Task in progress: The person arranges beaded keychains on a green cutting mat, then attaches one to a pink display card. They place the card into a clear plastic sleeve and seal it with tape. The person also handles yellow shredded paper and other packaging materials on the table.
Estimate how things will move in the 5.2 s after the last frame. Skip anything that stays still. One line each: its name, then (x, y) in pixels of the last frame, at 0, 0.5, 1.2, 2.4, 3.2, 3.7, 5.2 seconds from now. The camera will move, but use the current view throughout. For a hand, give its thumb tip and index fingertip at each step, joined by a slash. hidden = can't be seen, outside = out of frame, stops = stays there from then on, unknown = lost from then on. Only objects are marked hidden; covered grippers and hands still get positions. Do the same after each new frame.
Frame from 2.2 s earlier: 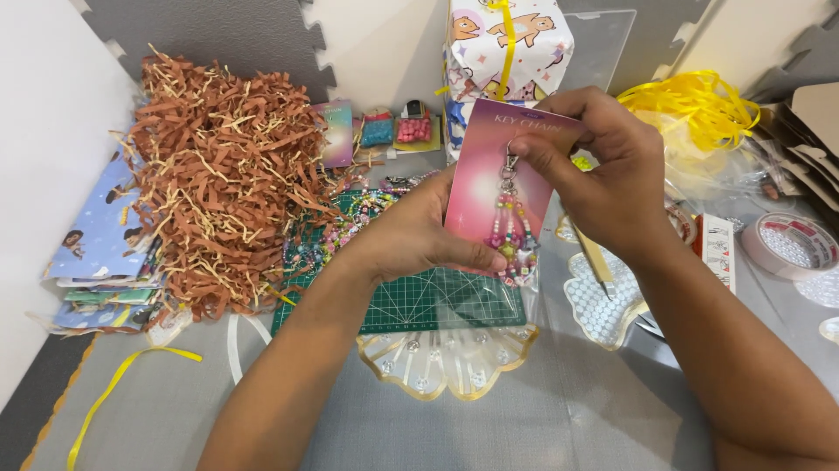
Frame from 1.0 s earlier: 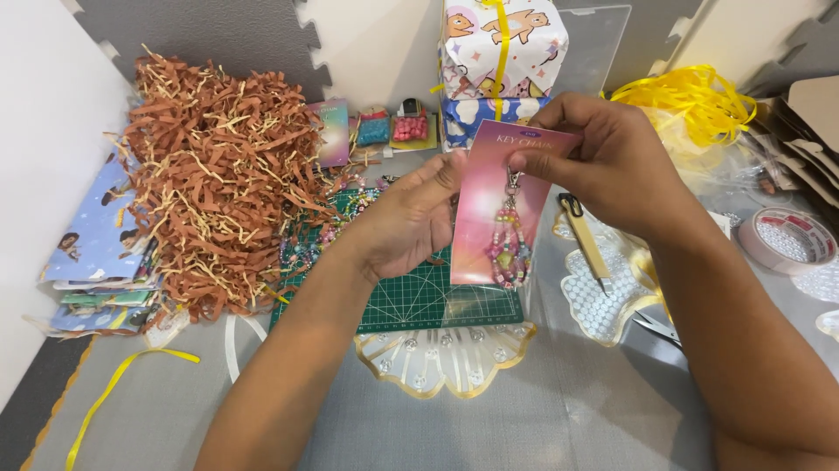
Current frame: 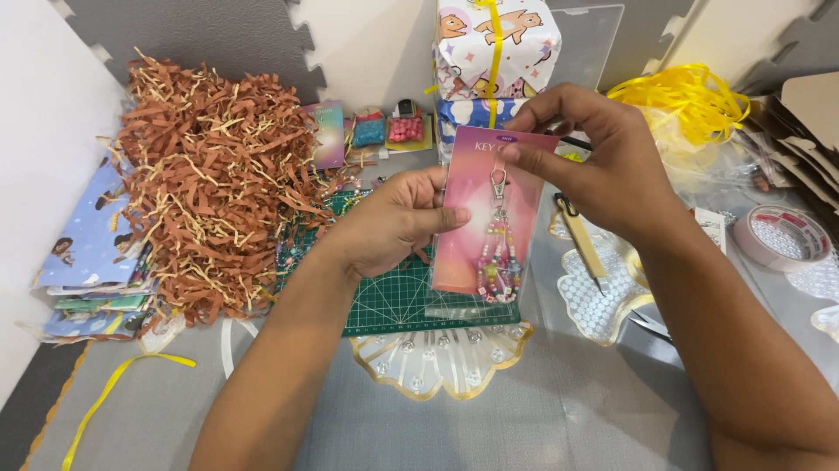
pink card with beaded keychain: (490, 213) (480, 229) (472, 234) (470, 214) (481, 232) (467, 218) (462, 242)
clear plastic sleeve: (484, 235) (479, 232) (472, 231) (470, 207) (481, 227) (466, 211) (462, 238)
left hand: (471, 218)/(489, 190) (473, 214)/(486, 204) (463, 214)/(480, 170) (449, 193)/(459, 139) (469, 182)/(481, 149) (460, 181)/(465, 146) (436, 187)/(445, 170)
right hand: (502, 154)/(520, 136) (497, 166)/(502, 136) (498, 167)/(497, 157) (489, 180)/(489, 183) (484, 205)/(489, 198) (493, 181)/(521, 112) (485, 185)/(483, 161)

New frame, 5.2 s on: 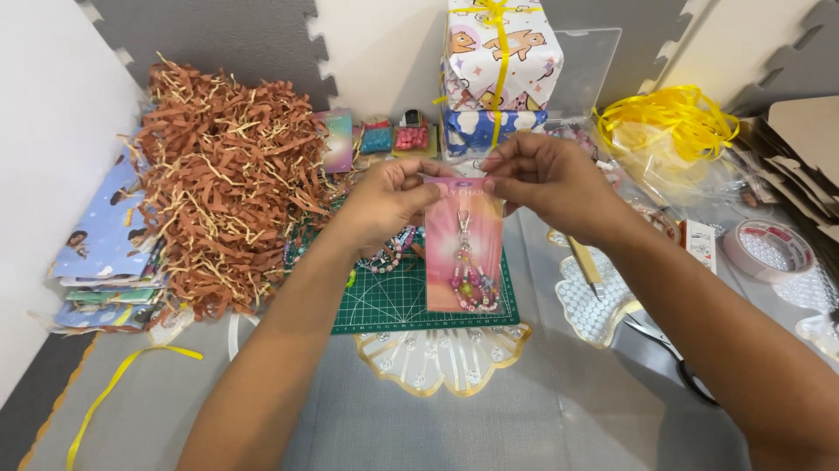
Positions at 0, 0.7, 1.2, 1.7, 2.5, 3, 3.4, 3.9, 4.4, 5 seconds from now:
pink card with beaded keychain: (464, 245) (469, 304) (469, 306) (473, 309) (474, 314) (472, 300) (485, 277) (521, 246) (514, 248) (512, 250)
clear plastic sleeve: (464, 241) (469, 301) (469, 304) (473, 309) (474, 314) (472, 300) (485, 277) (521, 246) (514, 248) (512, 250)
pile of colorful beaded keychains: (361, 246) (361, 246) (361, 246) (361, 246) (361, 246) (361, 246) (361, 246) (357, 226) (346, 232) (344, 232)
left hand: (441, 192)/(450, 176) (436, 247)/(442, 240) (416, 238)/(429, 229) (447, 261)/(451, 255) (455, 250)/(465, 248) (437, 251)/(448, 252) (428, 242)/(445, 223) (462, 223)/(454, 188) (448, 206)/(442, 177) (438, 220)/(436, 194)
right hand: (488, 191)/(486, 168) (485, 251)/(478, 240) (493, 253)/(480, 251) (502, 242)/(482, 233) (474, 257)/(471, 254) (478, 247)/(472, 250) (488, 229)/(486, 237) (530, 202)/(527, 206) (523, 201)/(520, 205) (522, 201)/(520, 206)

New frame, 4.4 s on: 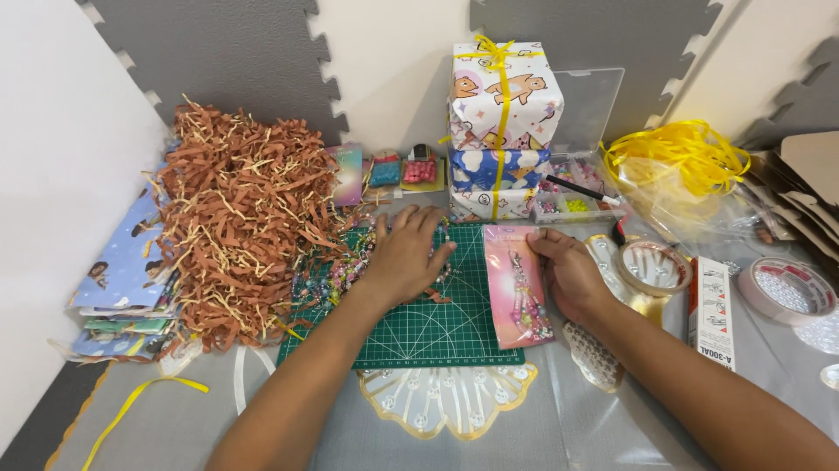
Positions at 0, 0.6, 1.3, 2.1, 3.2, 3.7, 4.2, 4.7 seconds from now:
pink card with beaded keychain: (516, 285) (515, 287) (503, 292) (489, 289) (501, 282) (525, 264) (529, 270) (537, 274)
clear plastic sleeve: (516, 285) (515, 287) (503, 292) (489, 289) (501, 282) (525, 264) (529, 270) (537, 274)
pile of colorful beaded keychains: (351, 264) (350, 265) (359, 256) (368, 263) stops
left hand: (450, 243)/(445, 214) (441, 257)/(439, 230) (456, 238)/(450, 219) (462, 249)/(467, 255) (468, 249)/(453, 225) (534, 366)/(530, 317) (534, 379)/(536, 322) (523, 361)/(530, 297)
right hand: (525, 239)/(523, 243) (525, 238)/(523, 243) (514, 243)/(507, 243) (511, 242)/(509, 248) (517, 243)/(517, 248) (541, 235)/(545, 237) (535, 242)/(546, 220) (818, 219)/(820, 221)

